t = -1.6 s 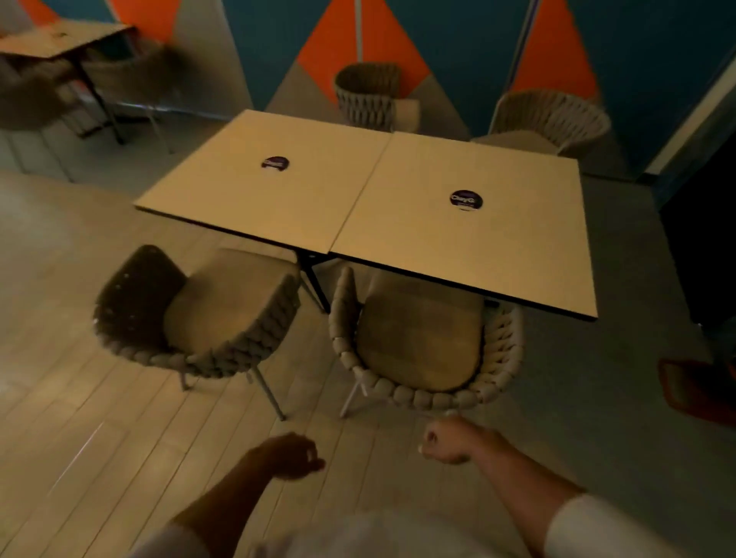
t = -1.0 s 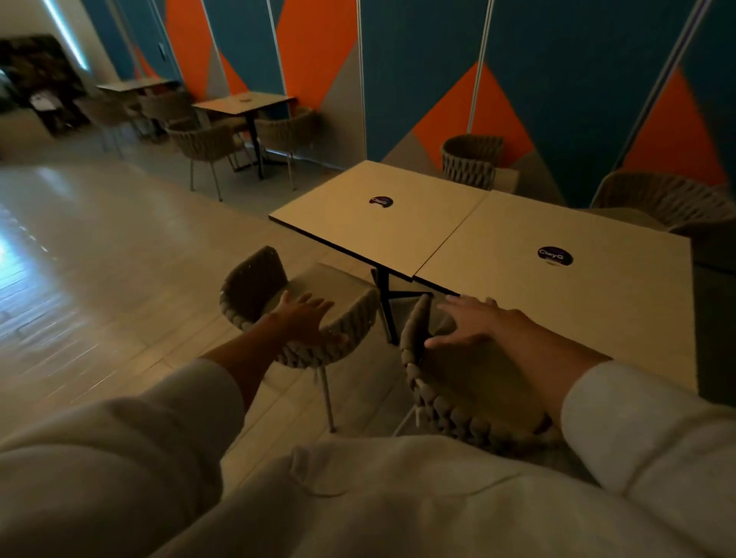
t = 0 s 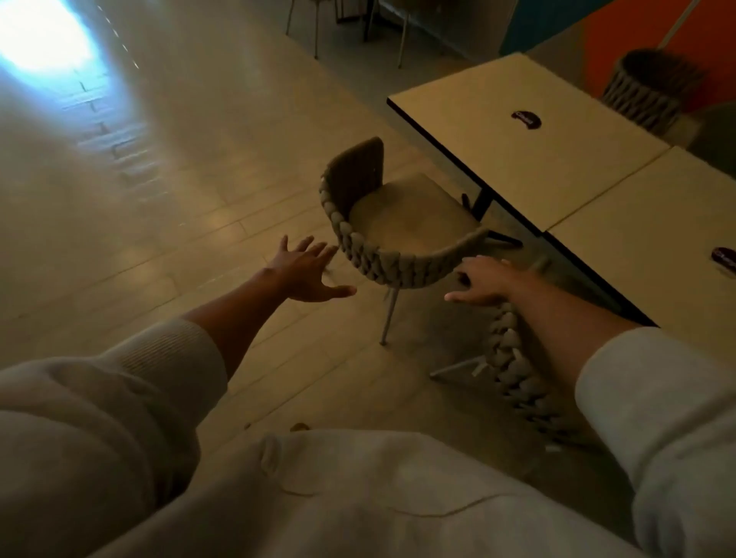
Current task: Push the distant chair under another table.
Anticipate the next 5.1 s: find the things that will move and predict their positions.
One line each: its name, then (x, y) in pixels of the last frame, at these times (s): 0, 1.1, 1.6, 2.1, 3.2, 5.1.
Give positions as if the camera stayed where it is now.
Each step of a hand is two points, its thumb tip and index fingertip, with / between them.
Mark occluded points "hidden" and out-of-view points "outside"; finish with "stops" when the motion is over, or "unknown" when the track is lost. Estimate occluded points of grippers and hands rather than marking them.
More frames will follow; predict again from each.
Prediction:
left hand: (355, 289)/(337, 242) (227, 120)/(215, 122) (232, 91)/(225, 92) (262, 31)/(266, 30) outside outside
right hand: (444, 295)/(456, 267) (294, 146)/(304, 140) (267, 105)/(276, 103) (292, 46)/(312, 45) (432, 19)/(451, 22) (615, 18)/(615, 40)

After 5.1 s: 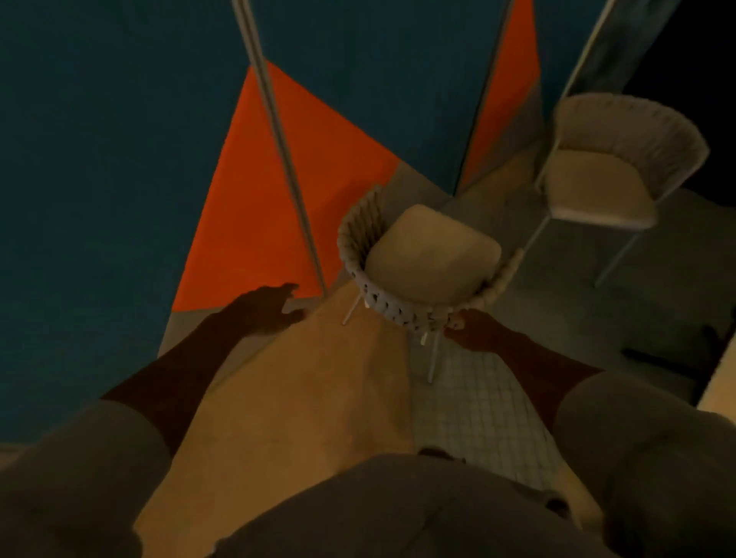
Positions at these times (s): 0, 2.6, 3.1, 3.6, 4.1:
woven beige armchair: (423, 265) hidden hidden (425, 287) (430, 281)

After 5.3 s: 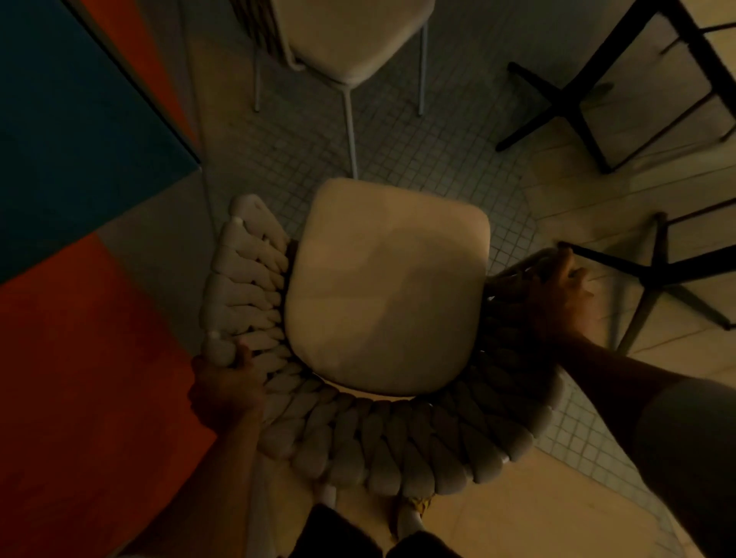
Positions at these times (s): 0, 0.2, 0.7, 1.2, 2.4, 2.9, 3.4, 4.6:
woven beige armchair: (382, 328) (380, 327) (398, 308) (430, 302) (451, 273) (445, 265) (438, 257) (435, 272)
left hand: (244, 340)/(217, 359) (246, 342)/(217, 359) (272, 281)/(244, 292) (330, 228)/(302, 222) (357, 191)/(339, 163) (354, 187)/(336, 168) (347, 191)/(334, 166) (291, 260)/(325, 264)
right hand: (525, 280)/(561, 253) (523, 283)/(563, 253) (544, 319)/(604, 297) (588, 370)/(644, 364) (575, 384)/(633, 393) (576, 386)/(637, 392) (525, 396)/(607, 416) (315, 368)/(368, 386)

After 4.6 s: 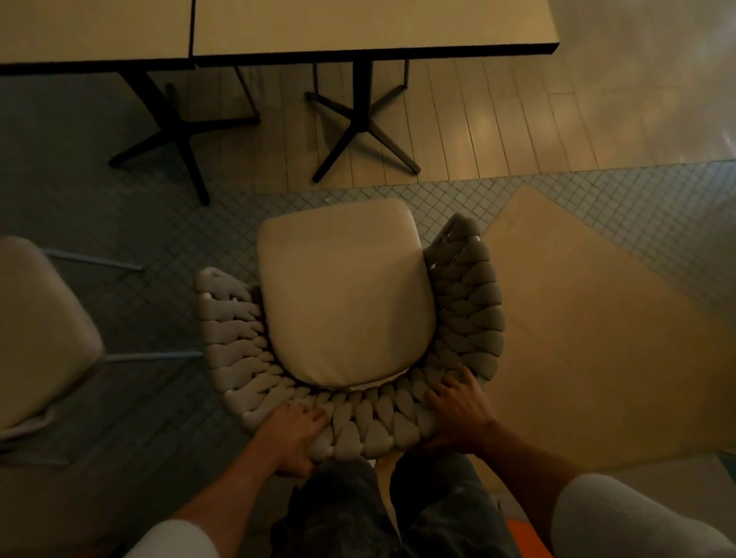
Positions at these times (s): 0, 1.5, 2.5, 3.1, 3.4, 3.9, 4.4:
woven beige armchair: (350, 324) (359, 253) (350, 212) (345, 179) (341, 163) stops
left hand: (320, 463)/(322, 424) (331, 348)/(333, 323) (322, 286)/(323, 267) (319, 242)/(310, 233) (315, 221)/(308, 215) (313, 217)/(304, 211) (310, 230)/(300, 212)
right hand: (421, 451)/(434, 401) (407, 350)/(425, 319) (389, 287)/(403, 262) (378, 243)/(395, 225) (372, 223)/(388, 207) (371, 217)/(384, 203) (378, 225)/(393, 201)

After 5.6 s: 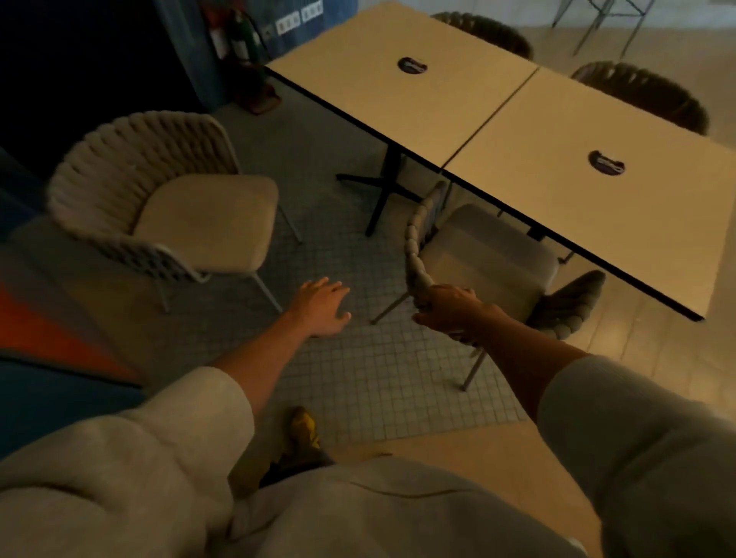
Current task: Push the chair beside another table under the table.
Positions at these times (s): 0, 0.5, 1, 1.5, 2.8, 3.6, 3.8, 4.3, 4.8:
woven beige armchair: (178, 207) (178, 207) (178, 207) (178, 207) (178, 207) (179, 203) (180, 204) (193, 203) (218, 206)
left hand: (351, 314)/(346, 284) (190, 291)/(180, 262) (105, 281)/(85, 246) (42, 258)/(19, 216) (34, 175)/(38, 146) (63, 177)/(57, 169) (60, 179)/(58, 170) (72, 179)/(68, 172) (100, 194)/(99, 186)
right hand: (412, 316)/(419, 303) (265, 280)/(288, 241) (177, 263)/(208, 228) (118, 235)/(147, 205) (77, 221)/(112, 209) (67, 229)/(96, 237) (65, 222)/(99, 235) (100, 240)/(115, 235) (153, 244)/(160, 240)

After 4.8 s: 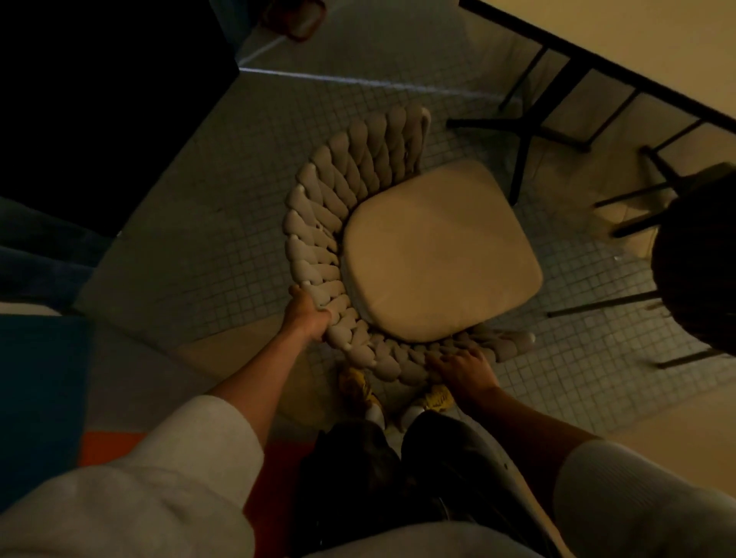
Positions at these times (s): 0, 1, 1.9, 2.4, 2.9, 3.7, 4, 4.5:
woven beige armchair: (412, 247) (472, 258) (488, 264) (482, 265) (480, 262) (494, 259) (497, 253) (503, 251)
left hand: (327, 312)/(309, 293) (453, 349)/(427, 326) (404, 238)/(382, 237) (407, 224)/(379, 199) (399, 238)/(379, 195) (418, 246)/(401, 212) (424, 247)/(401, 212) (463, 290)/(451, 260)
right hand: (441, 373)/(429, 354) (579, 358)/(565, 338) (565, 354)/(597, 364) (543, 355)/(565, 385) (527, 357)/(557, 379) (568, 353)/(609, 370) (579, 343)/(615, 357) (565, 352)/(589, 342)

